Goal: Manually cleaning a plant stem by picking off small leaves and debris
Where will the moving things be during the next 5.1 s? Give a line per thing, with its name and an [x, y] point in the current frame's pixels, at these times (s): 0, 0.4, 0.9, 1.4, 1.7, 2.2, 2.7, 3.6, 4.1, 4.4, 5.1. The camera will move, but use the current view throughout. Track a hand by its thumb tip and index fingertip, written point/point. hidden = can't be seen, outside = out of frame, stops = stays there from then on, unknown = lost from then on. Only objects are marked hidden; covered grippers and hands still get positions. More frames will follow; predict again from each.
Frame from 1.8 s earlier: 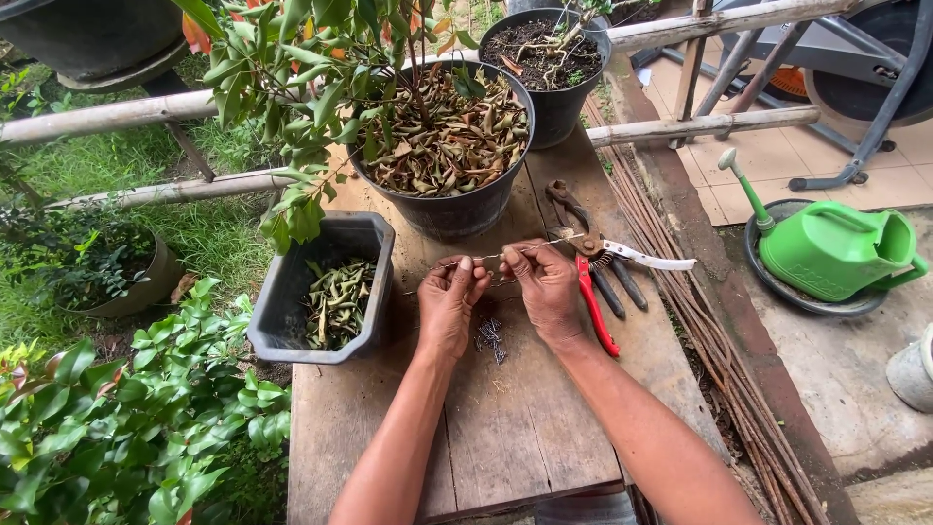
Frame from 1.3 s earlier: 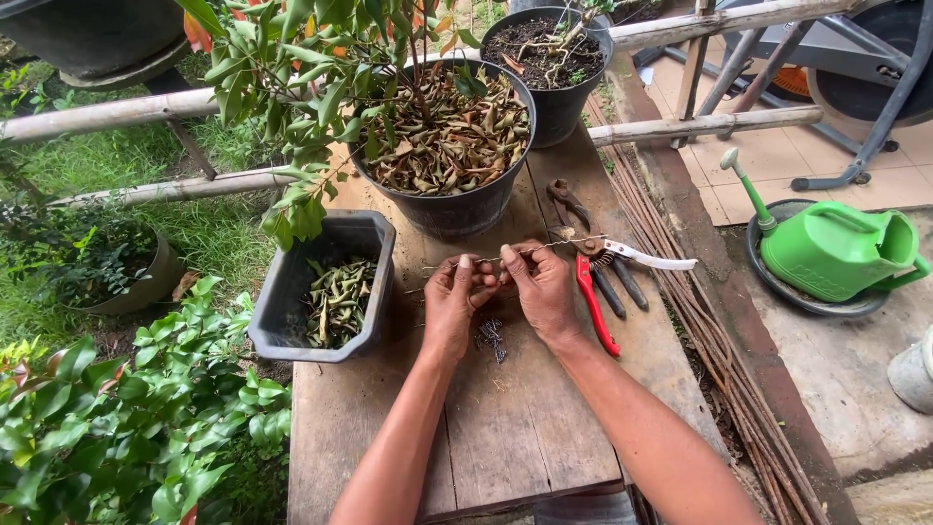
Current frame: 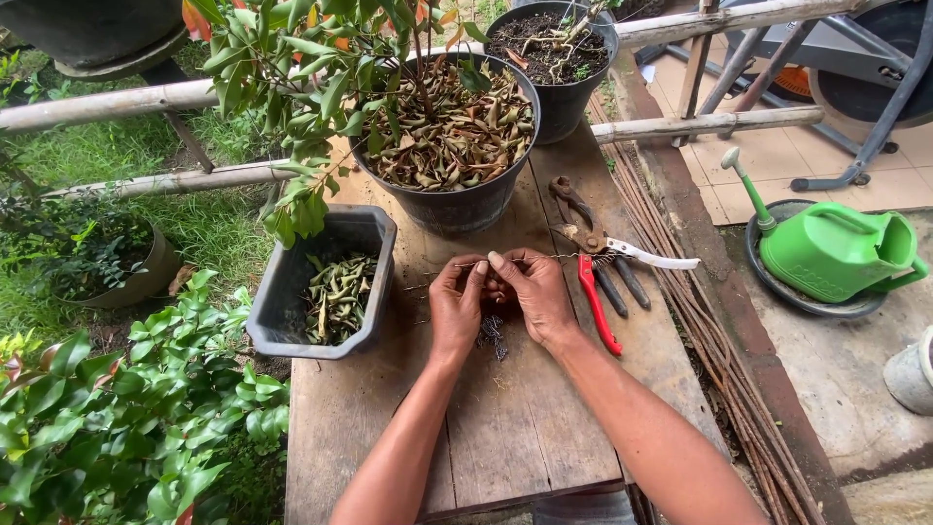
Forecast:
left hand: [484, 263]/[489, 259] [477, 259]/[486, 252] [478, 260]/[491, 256] [477, 259]/[487, 253] [478, 260]/[488, 257] [476, 260]/[487, 257] [467, 256]/[481, 252] [491, 263]/[484, 255] [487, 263]/[487, 264] [472, 257]/[473, 255] [483, 260]/[487, 254]

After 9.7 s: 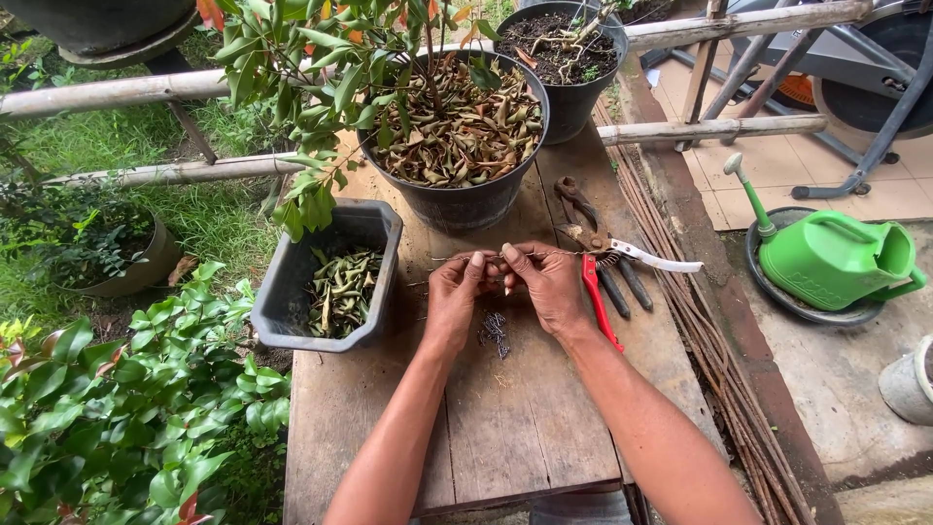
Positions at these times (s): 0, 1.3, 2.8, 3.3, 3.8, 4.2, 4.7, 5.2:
right hand: [503, 246]/[500, 255] [497, 254]/[495, 258] [496, 255]/[496, 254] [494, 255]/[494, 257] [505, 247]/[500, 251] [511, 246]/[502, 251] [507, 248]/[505, 252] [521, 237]/[514, 244]

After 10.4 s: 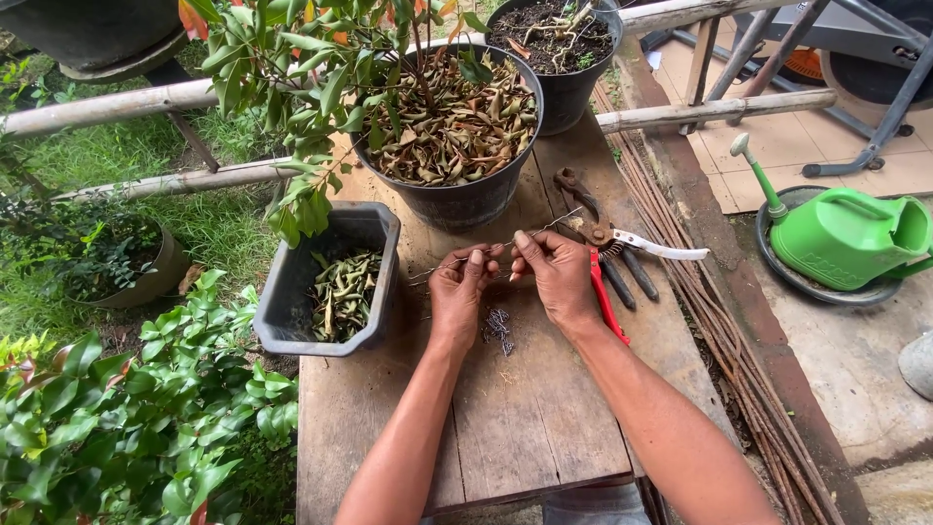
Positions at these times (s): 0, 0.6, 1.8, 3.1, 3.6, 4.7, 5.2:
right hand: [515, 231]/[513, 246] [525, 225]/[515, 237] [541, 218]/[523, 231] [510, 237]/[507, 241] [519, 234]/[512, 241] [511, 240]/[509, 245] [503, 248]/[511, 248]

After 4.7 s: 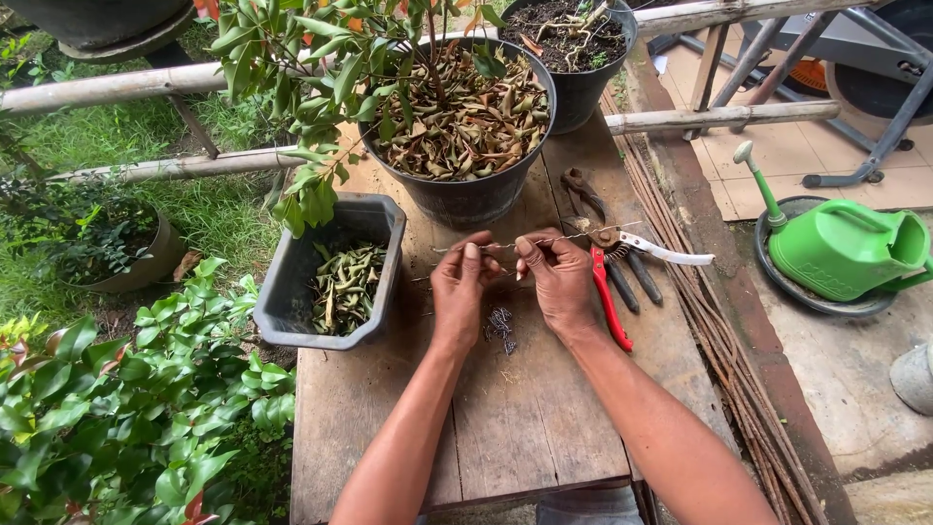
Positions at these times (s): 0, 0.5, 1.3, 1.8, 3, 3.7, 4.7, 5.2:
left hand: [473, 244]/[489, 233] [485, 247]/[499, 242] [486, 248]/[498, 246] [478, 244]/[495, 243] [494, 250]/[498, 244] [485, 249]/[490, 242] stops
right hand: [518, 237]/[516, 243] [510, 246]/[519, 246] [502, 253]/[514, 251] stops

